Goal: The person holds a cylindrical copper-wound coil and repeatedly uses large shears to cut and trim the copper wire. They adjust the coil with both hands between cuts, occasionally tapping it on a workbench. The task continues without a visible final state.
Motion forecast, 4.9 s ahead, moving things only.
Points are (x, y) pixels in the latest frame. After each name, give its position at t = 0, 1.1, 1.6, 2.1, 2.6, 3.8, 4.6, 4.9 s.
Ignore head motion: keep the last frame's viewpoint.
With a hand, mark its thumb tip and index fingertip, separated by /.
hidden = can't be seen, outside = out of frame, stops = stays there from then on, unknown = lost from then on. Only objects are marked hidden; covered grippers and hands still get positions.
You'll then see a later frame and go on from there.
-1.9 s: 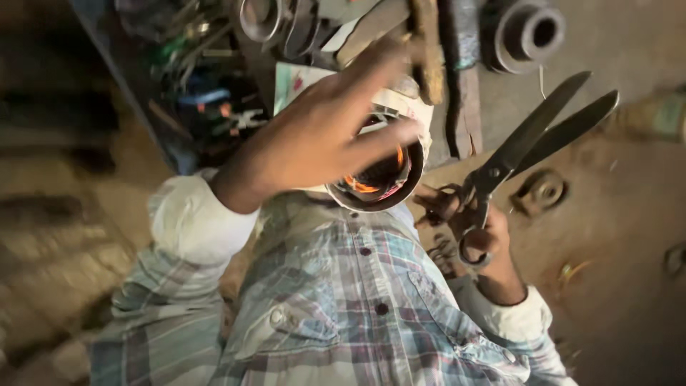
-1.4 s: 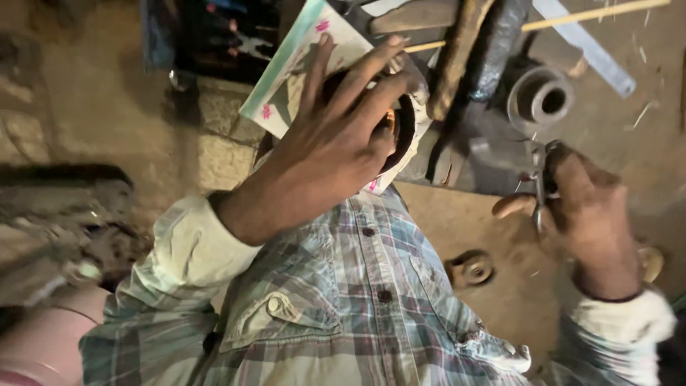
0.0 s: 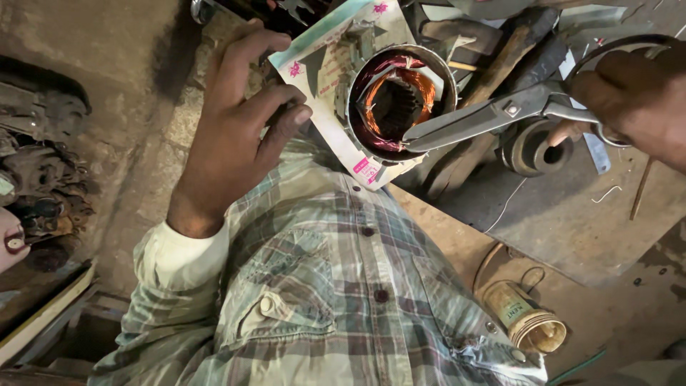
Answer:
finned motor stator with copper windings: (400, 104) (400, 104) (400, 104) (400, 104) (400, 104) (359, 77) (345, 81) (350, 82)
large metal shears: (512, 108) (584, 105) (521, 235) (542, 181) stops
left hand: (307, 116)/(287, 110) (388, 156)/(379, 124) (379, 195)/(415, 151) (277, 70)/outside (231, 60)/outside (394, 34)/(407, 54) (390, 105)/(413, 105) (391, 103)/(404, 108)
right hand: (569, 123)/(571, 92) (567, 172)/(618, 136) (482, 250)/(514, 262) (524, 218)/(542, 215) (418, 171)/(451, 132) (382, 129)/(412, 107) (382, 125)/(388, 141) (380, 125)/(385, 143)

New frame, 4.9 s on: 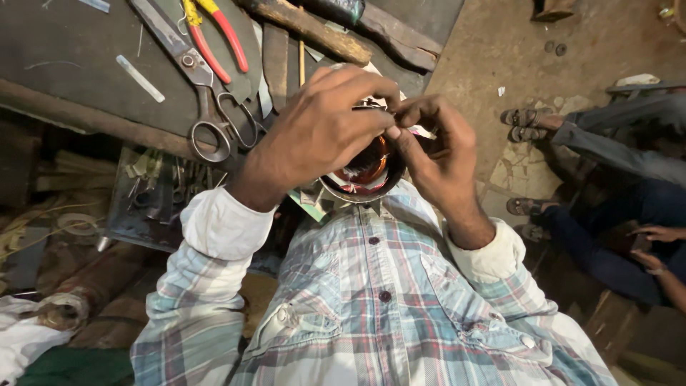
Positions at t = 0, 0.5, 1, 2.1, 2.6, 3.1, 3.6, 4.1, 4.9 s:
left hand: (383, 133)/(386, 123) (376, 149)/(383, 134) (377, 157)/(387, 134) (383, 157)/(385, 142) (385, 156)/(392, 141) (382, 159)/(390, 141) (371, 161)/(373, 146) (380, 154)/(391, 138) (353, 118)/(362, 88)
right hand: (390, 127)/(406, 122) (398, 164)/(396, 141) (399, 167)/(394, 140) (391, 156)/(419, 112) (396, 146)/(422, 120) (396, 142)/(424, 120) (388, 150)/(420, 109) (392, 163)/(403, 111) (387, 123)/(388, 89)

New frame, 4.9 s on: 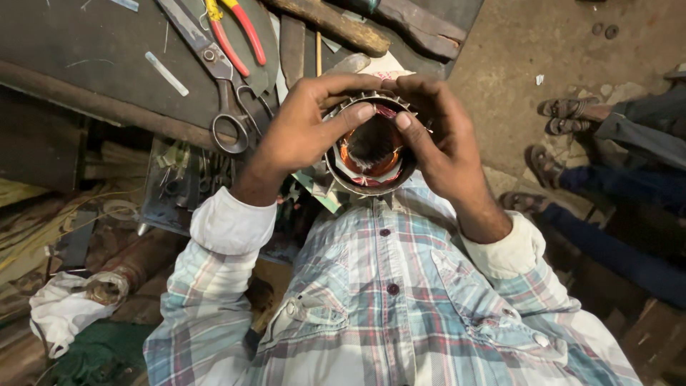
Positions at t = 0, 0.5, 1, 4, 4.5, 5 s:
finned motor stator with copper windings: (372, 144) (370, 143) (370, 144) (392, 127) (389, 127) (394, 132)
large metal shears: hidden hidden hidden hidden (612, 16) (429, 200)
left hand: (368, 112)/(378, 81) (359, 114)/(363, 73) (358, 188)/(334, 71) (340, 155)/(341, 117) (382, 171)/(321, 107) (378, 172)/(324, 123)
right hand: (401, 117)/(404, 82) (406, 120)/(410, 85) (379, 169)/(404, 92) unknown

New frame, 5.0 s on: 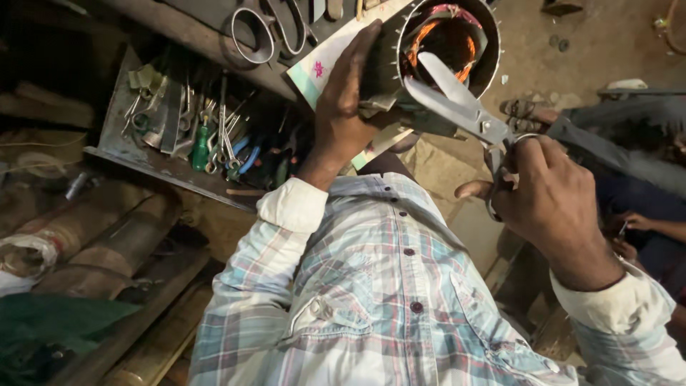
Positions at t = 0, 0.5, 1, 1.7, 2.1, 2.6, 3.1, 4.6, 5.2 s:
finned motor stator with copper windings: (442, 54) (443, 68) (442, 69) (444, 75) (460, 60) (521, 6) (521, 6) (521, 6) (482, 5)
large metal shears: (485, 127) (483, 134) (484, 135) (559, 80) (584, 34) outside outside outside outside
left hand: (411, 106)/(369, 29) (414, 107)/(376, 31) (414, 113)/(374, 33) (389, 103)/(373, 22) outside (353, 17)/(349, 5) (347, 165)/(340, 150) (373, 122)/(354, 114) (401, 21)/outside
right hand: (460, 188)/(520, 165) (471, 198)/(517, 187) (480, 203)/(517, 194) (537, 121)/(538, 76) (561, 107)/(556, 83) outside outside outside outside

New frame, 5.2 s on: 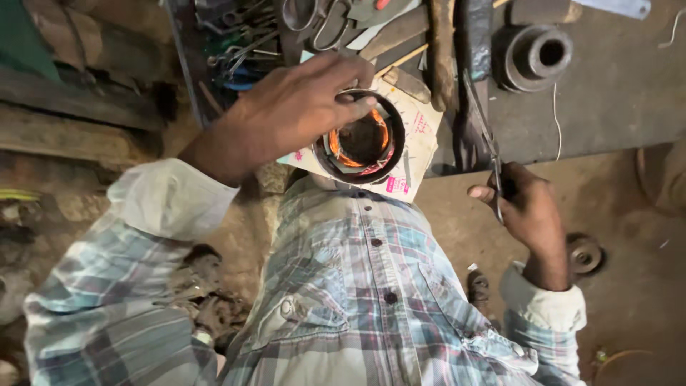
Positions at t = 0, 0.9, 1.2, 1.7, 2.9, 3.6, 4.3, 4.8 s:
finned motor stator with copper windings: (359, 136) (344, 137) (347, 137) (358, 135) (370, 132) stops
large metal shears: (491, 145) (467, 189) (472, 186) (461, 184) (488, 172) (521, 112) (543, 105) (543, 105)
left hand: (350, 110)/(359, 89) (334, 110)/(346, 114) (341, 119)/(360, 118) (367, 115)/(364, 106) (350, 119)/(360, 93) (343, 120)/(352, 100) (346, 125)/(357, 107) (328, 139)/(349, 112)
right hand: (470, 190)/(497, 186) (424, 216)/(448, 230) (425, 211)/(451, 224) (415, 209)/(445, 228) (441, 193)/(466, 215) (515, 164)/(522, 154) (398, 129)/(409, 107) (393, 136)/(403, 108)

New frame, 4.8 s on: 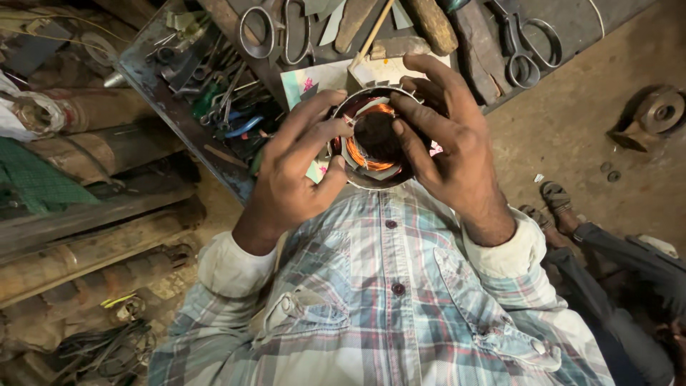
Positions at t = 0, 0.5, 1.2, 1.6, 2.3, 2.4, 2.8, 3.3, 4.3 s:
left hand: (337, 159)/(345, 128) (336, 162)/(347, 145) (353, 165)/(342, 93) (353, 167)/(341, 102) (336, 161)/(336, 135) (336, 160)/(339, 134) (338, 162)/(341, 136) (348, 153)/(339, 134) (339, 164)/(330, 166)

